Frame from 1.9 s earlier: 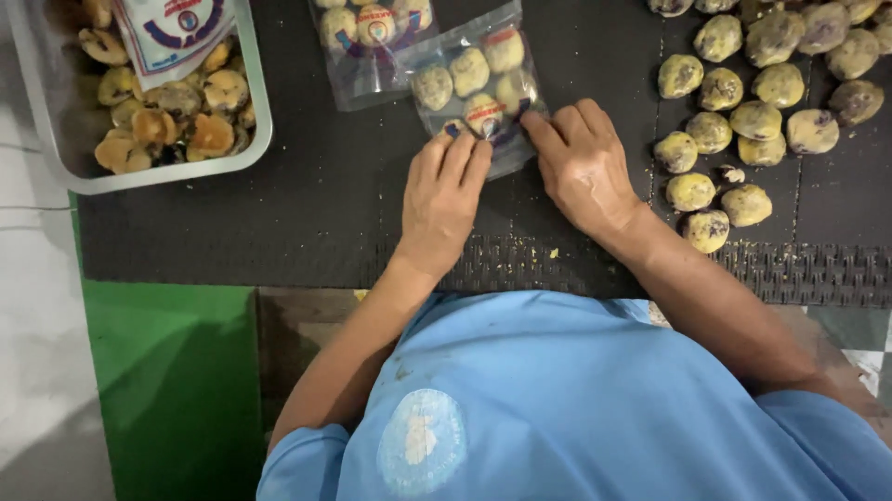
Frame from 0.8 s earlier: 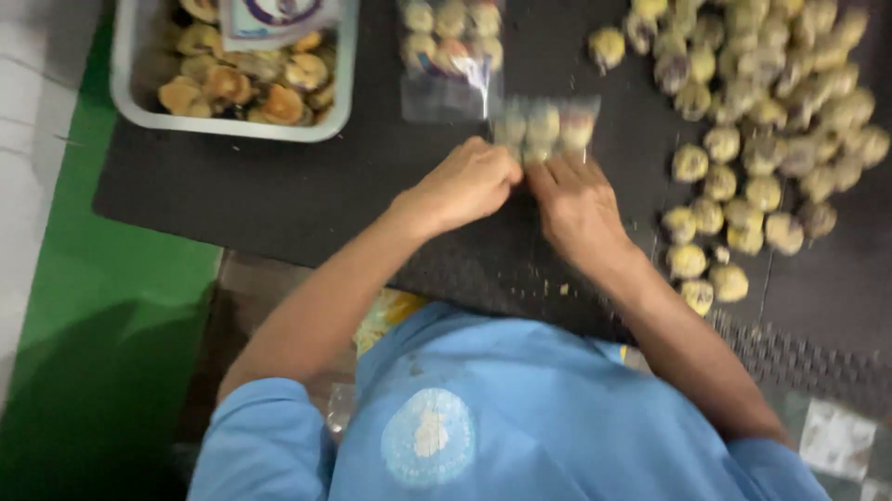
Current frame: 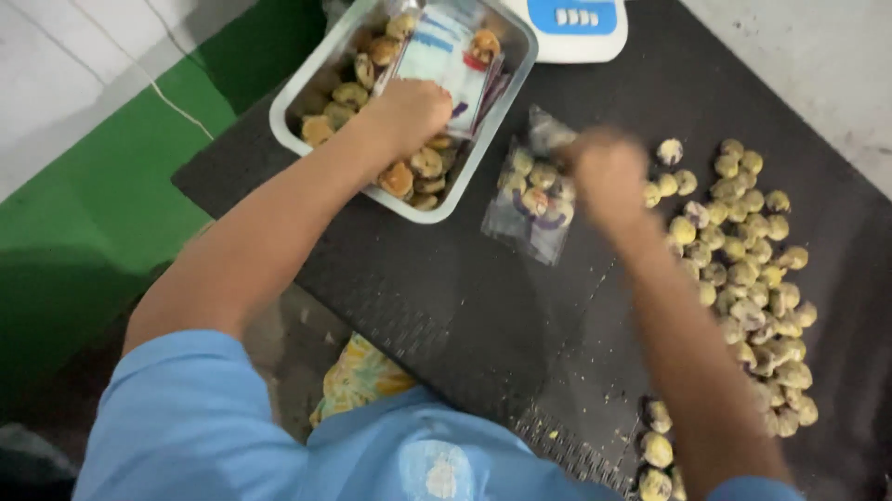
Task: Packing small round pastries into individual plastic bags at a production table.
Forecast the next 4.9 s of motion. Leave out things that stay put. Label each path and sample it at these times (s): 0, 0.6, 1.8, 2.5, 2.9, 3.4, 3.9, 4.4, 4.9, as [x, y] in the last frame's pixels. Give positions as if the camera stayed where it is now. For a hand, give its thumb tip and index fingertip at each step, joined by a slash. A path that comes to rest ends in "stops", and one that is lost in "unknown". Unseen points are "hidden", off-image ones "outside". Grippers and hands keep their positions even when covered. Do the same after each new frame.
clear printed plastic bag: [541, 160] [554, 175] stops
clear printed plastic bag: hidden hidden [601, 295] [590, 311] [620, 331] [626, 337] [628, 332] [614, 328] [610, 326]
round yellow pastry: [622, 176] [622, 176] hidden [676, 385] hidden hidden hidden hidden hidden
round yellow pastry: [658, 415] [658, 415] [658, 415] [658, 415] [658, 415] [658, 401] [596, 380] hidden hidden
round yellow pastry: [684, 411] [684, 411] [684, 411] [684, 411] [684, 411] [684, 411] [684, 411] [624, 388] [603, 386]
left hand: [415, 112]/[419, 127] [432, 107]/[410, 92] [597, 325]/[587, 344] [587, 360]/[596, 342] [607, 379]/[633, 359] [609, 376]/[636, 369] [621, 383]/[633, 361] [601, 375]/[634, 364] [609, 376]/[634, 362]
right hand: [590, 162]/[576, 155] [554, 373]/[547, 363] [620, 180]/[621, 174] [636, 379]/[646, 361] [598, 395]/[614, 381] [667, 412]/[678, 408] [599, 398]/[628, 387] [639, 418]/[672, 400] [603, 399]/[640, 393]

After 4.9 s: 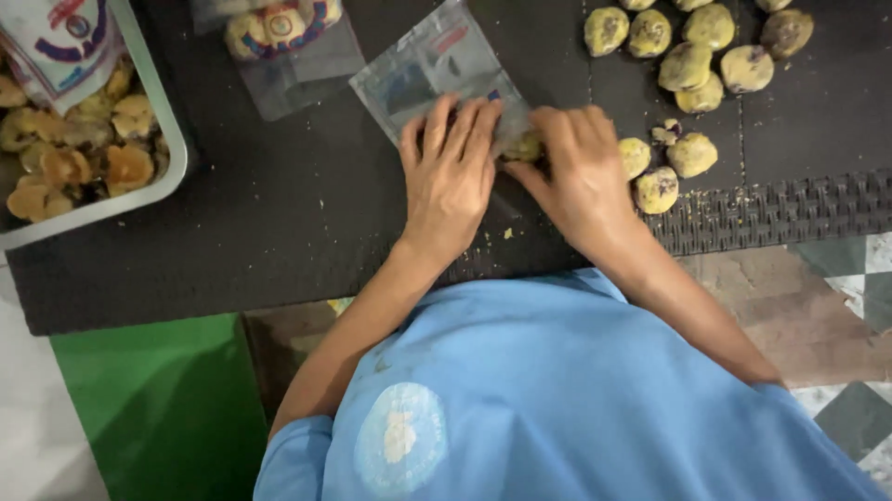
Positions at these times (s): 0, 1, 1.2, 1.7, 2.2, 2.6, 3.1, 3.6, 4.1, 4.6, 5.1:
clear printed plastic bag: [440, 89] [450, 71] [447, 66] [470, 75] [482, 80] [481, 80] [469, 88] [454, 73] [435, 68] [440, 75] [375, 75]
round yellow pastry: hidden [408, 46] [403, 53] [415, 78] [426, 78] [428, 89] [419, 90] [406, 72] [392, 50] [396, 43] hidden
round yellow pastry: hidden [445, 32] [443, 31] [449, 51] [464, 52] [468, 62] [456, 69] [444, 52] [426, 34] [429, 35] hidden
round yellow pastry: [523, 145] [483, 32] [476, 25] [477, 35] [492, 41] [491, 49] [487, 57] [476, 44] [467, 32] [479, 30] hidden
round yellow pastry: [605, 31] [605, 31] [605, 31] [586, 117] hidden hidden hidden hidden [409, 109] [409, 92] hidden
round yellow pastry: [631, 157] [631, 157] [631, 157] [626, 160] [621, 162] [517, 133] [496, 126] [474, 120] [444, 91] [443, 83] hidden
round yellow pastry: [656, 189] [656, 189] [656, 189] [656, 189] [656, 189] [656, 189] [562, 201] [519, 121] [484, 80] [484, 79] hidden
left hand: [493, 141]/[497, 104] [421, 126]/[439, 82] [423, 132]/[451, 74] [492, 123]/[498, 81] [489, 138]/[519, 90] [504, 137]/[514, 88] [507, 131]/[525, 88] [489, 131]/[498, 102] [428, 127]/[435, 118] [434, 139]/[444, 115] [168, 46]/[193, 37]
right hand: [517, 164]/[538, 126] [518, 122]/[494, 62] [519, 124]/[488, 36] [578, 121]/[597, 98] [605, 180]/[627, 137] [530, 174]/[555, 140] [547, 200]/[570, 167] [502, 151]/[524, 97] [504, 112]/[496, 108] [471, 156]/[465, 118] [412, 45]/[383, 61]

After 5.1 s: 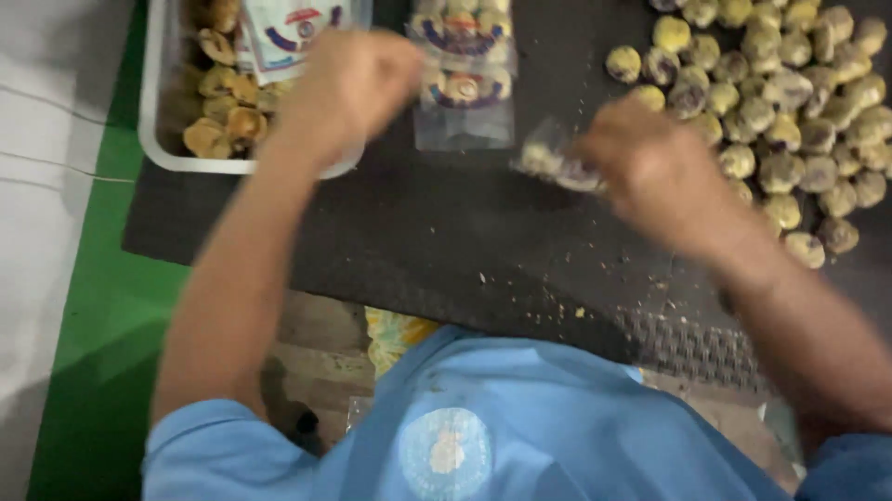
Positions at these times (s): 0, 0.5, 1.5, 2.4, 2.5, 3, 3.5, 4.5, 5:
clear printed plastic bag: [564, 157] outside outside stops
clear printed plastic bag: hidden hidden outside [598, 164] [605, 162] [618, 168] [616, 170] [595, 159] [582, 159]
round yellow pastry: [624, 63] [624, 63] [624, 63] [652, 187] [623, 238] hidden hidden hidden hidden
round yellow pastry: [647, 100] [647, 100] [647, 100] [647, 100] [647, 100] [656, 161] [606, 223] hidden hidden
round yellow pastry: [736, 197] [736, 197] [736, 197] [736, 197] [736, 197] [736, 197] [736, 197] [620, 219] [598, 190]
left hand: [412, 79]/[425, 78] [283, 61]/[295, 68] [418, 78]/[414, 76] [588, 219]/[607, 194] [597, 220]/[612, 192] [624, 226]/[638, 198] [628, 225]/[641, 190] [619, 224]/[635, 201] [586, 218]/[617, 191]
right hand: [599, 147]/[572, 149] outside [536, 130]/[537, 108] [662, 200]/[684, 186] [635, 244]/[661, 225] [681, 187]/[698, 148] [626, 238]/[663, 229] [621, 229]/[655, 199] [624, 210]/[632, 215]

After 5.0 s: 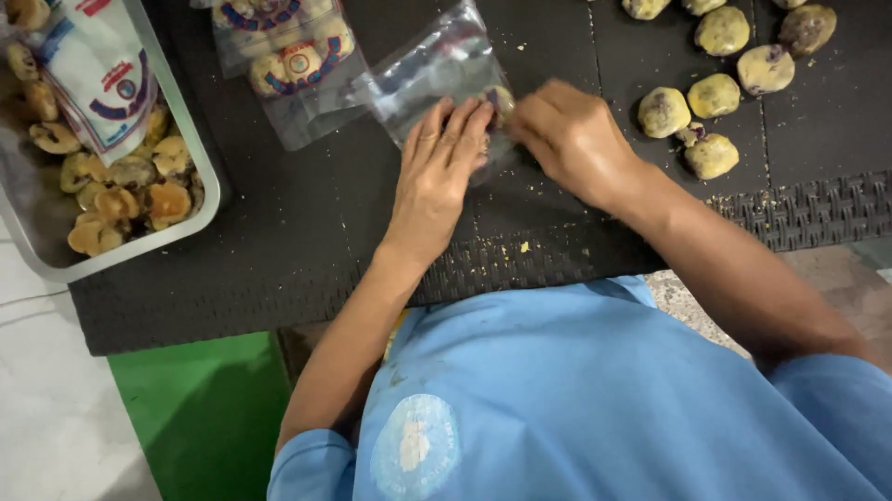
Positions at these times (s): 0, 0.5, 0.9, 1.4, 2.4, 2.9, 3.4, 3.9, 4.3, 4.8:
clear printed plastic bag: [439, 89] [469, 87] [468, 83] [505, 86] [516, 83] [503, 87] [464, 85] [444, 81] [473, 79] [468, 78]
round yellow pastry: hidden [432, 87] [428, 53] [461, 89] [471, 94] [457, 94] [419, 100] [399, 85] [420, 64] [411, 63]
round yellow pastry: hidden [470, 77] [464, 45] [489, 61] [495, 69] [485, 70] [449, 74] [435, 61] [461, 46] [451, 45]
round yellow pastry: [496, 106] [510, 64] [504, 33] [523, 37] [531, 46] [521, 47] [484, 53] [473, 53] [503, 50] [493, 47]
round yellow pastry: [663, 111] [663, 111] [663, 111] [586, 152] hidden hidden hidden hidden hidden hidden
round yellow pastry: [711, 156] [711, 156] [711, 156] [711, 156] [540, 141] [516, 129] [491, 116] hidden hidden hidden
round yellow pastry: [714, 95] [714, 95] [714, 95] [714, 95] [704, 107] [582, 164] [532, 126] [531, 111] [529, 99] [522, 85]
small broken pastry piece: [690, 134] [690, 134] hidden hidden [690, 127] [649, 119] stops
left hand: [480, 151]/[487, 111] [455, 125]/[463, 112] [443, 124]/[441, 66] [534, 129]/[536, 80] [552, 144]/[557, 94] [538, 121]/[553, 97] [512, 143]/[516, 117] [501, 107]/[510, 87] [495, 120]/[513, 80] [471, 109]/[488, 79]
right hand: [515, 124]/[524, 127] [542, 138]/[522, 100] [545, 129]/[530, 43] [573, 159]/[603, 127] [706, 123]/[707, 79] [571, 179]/[609, 142] [543, 144]/[558, 108] [544, 127]/[527, 127] [553, 141]/[537, 136] [559, 143]/[543, 141]

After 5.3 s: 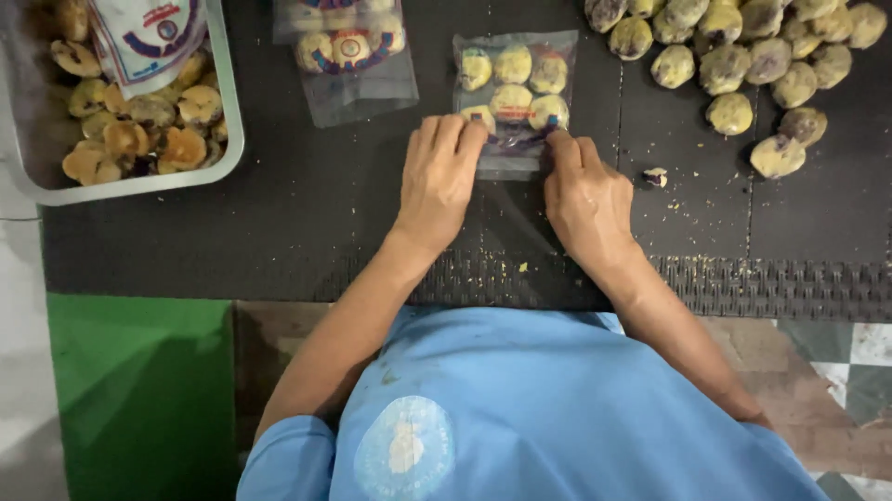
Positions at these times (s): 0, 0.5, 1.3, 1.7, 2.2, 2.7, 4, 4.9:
clear printed plastic bag: [513, 103] [523, 79] [515, 92] [508, 82] [457, 57] outside outside outside
clear printed plastic bag: hidden hidden hidden hidden hidden hidden outside [504, 127]
round yellow pastry: [474, 68] [486, 54] [478, 60] [466, 58] hidden hidden hidden hidden
round yellow pastry: [477, 121] [477, 113] [478, 100] hidden hidden hidden hidden hidden
round yellow pastry: [511, 104] [519, 87] [517, 95] [508, 91] hidden hidden hidden hidden
left hand: [483, 137]/[483, 130] [465, 127]/[481, 119] [486, 141]/[497, 134] [488, 149]/[494, 143] [224, 14]/outside [174, 74]/[152, 63] [162, 36]/[141, 46] [509, 204]/[525, 178]
right hand: [565, 165]/[555, 144] [504, 147]/[497, 106] [565, 137]/[557, 135] [522, 170]/[525, 133] outside/[469, 27] outside outside unknown

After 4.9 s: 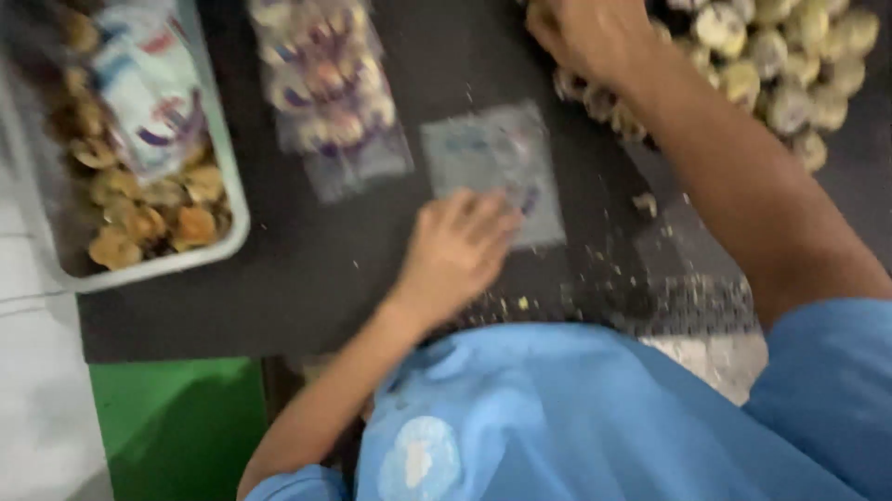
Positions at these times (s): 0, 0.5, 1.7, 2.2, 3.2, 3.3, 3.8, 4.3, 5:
clear printed plastic bag: [492, 174] [473, 164] [497, 154] [503, 159] [496, 161] [496, 159] [485, 158] [482, 162] [491, 161]
round yellow pastry: hidden [564, 99] [531, 215] hidden hidden hidden hidden hidden [458, 161]
round purple-speckled pastry: hidden hidden [593, 206] [534, 211] hidden hidden hidden [501, 187] [480, 130]
round yellow pastry: hidden hidden [643, 137] [643, 137] [585, 218] [582, 222] [555, 213] [531, 187] [518, 132]
left hand: [504, 245]/[517, 220] [508, 199]/[499, 180] [520, 197]/[530, 168] [541, 213]/[531, 168] [559, 197]/[543, 165] [534, 194]/[542, 169] [516, 202]/[540, 168] [503, 223]/[491, 175] [452, 180]/[457, 170]

